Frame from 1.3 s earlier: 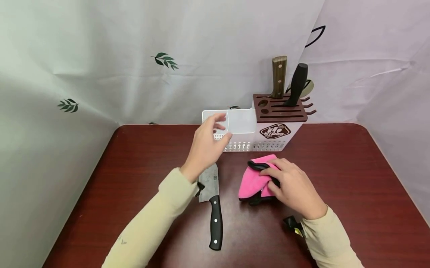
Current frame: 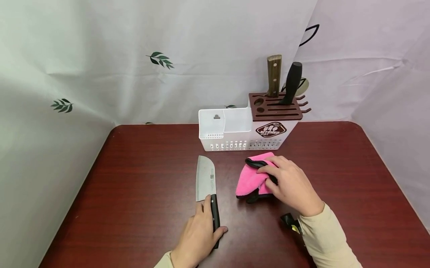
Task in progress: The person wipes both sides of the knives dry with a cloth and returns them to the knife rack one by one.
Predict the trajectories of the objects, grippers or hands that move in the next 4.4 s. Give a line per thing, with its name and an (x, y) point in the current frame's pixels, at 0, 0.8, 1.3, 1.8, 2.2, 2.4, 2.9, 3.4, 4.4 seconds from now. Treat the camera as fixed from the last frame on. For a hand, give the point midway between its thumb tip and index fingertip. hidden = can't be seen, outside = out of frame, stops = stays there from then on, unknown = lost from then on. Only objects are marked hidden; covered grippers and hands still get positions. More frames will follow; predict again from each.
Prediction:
black-handled cleaver knife: (210, 197) (210, 194) (209, 191) (223, 189) (228, 184) (229, 184) (234, 185) (236, 187) (239, 190)
pink cloth with black trim: (258, 177) (258, 177) (258, 174) (257, 168) (255, 169) (252, 174) (243, 181) (238, 183) (258, 164)
right hand: (262, 176) (263, 175) (264, 172) (264, 168) (261, 170) (257, 175) (245, 183) (236, 187) (261, 165)

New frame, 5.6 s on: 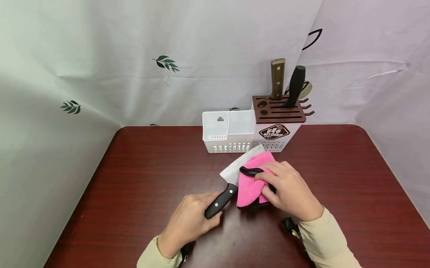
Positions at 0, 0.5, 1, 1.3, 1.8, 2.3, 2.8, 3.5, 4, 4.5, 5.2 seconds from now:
black-handled cleaver knife: (234, 184) (237, 185) (241, 190) (243, 191) (241, 191) (236, 186) (231, 180) (231, 179) (232, 176) (233, 177) (234, 179)
pink cloth with black trim: (257, 179) (241, 188) (243, 185) (248, 177) (259, 167) (264, 166) (257, 175) (255, 182) (254, 181) (249, 180) (243, 185)
left hand: (220, 207) (221, 212) (220, 220) (225, 214) (226, 212) (222, 209) (219, 203) (218, 201) (214, 199) (216, 199) (218, 201)
right hand: (258, 183) (243, 190) (242, 184) (247, 176) (262, 167) (267, 167) (259, 178) (263, 185) (260, 183) (253, 185) (241, 189)

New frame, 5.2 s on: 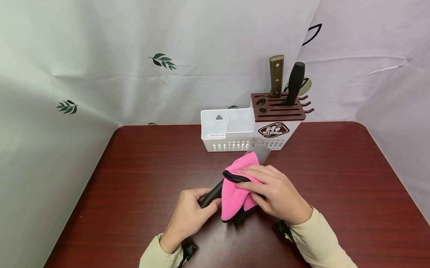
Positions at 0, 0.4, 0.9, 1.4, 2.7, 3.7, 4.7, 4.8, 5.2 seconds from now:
black-handled cleaver knife: (233, 179) (233, 178) (233, 178) (233, 180) (224, 172) (227, 173) (233, 176) stops
pink cloth with black trim: (242, 185) (244, 182) (247, 177) (260, 165) (253, 177) (246, 189) (244, 182) (245, 180) (247, 177)
right hand: (240, 189) (240, 185) (246, 178) (261, 165) (254, 182) (248, 192) (244, 182) (245, 181) (247, 177)

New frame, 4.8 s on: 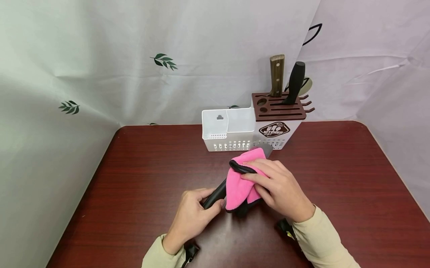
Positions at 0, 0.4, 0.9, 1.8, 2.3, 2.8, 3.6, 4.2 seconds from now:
black-handled cleaver knife: (234, 176) (235, 177) (235, 177) (230, 175) (226, 172) (226, 170) (211, 162) (207, 120)
pink cloth with black trim: (246, 179) (248, 176) (250, 176) (255, 169) (254, 175) (256, 182) (289, 173) (321, 153)
left hand: (221, 200) (221, 201) (220, 201) (217, 198) (214, 196) (210, 195) (187, 175) (172, 124)
right hand: (246, 180) (248, 177) (251, 177) (255, 170) (255, 176) (259, 182) (293, 169) (329, 147)

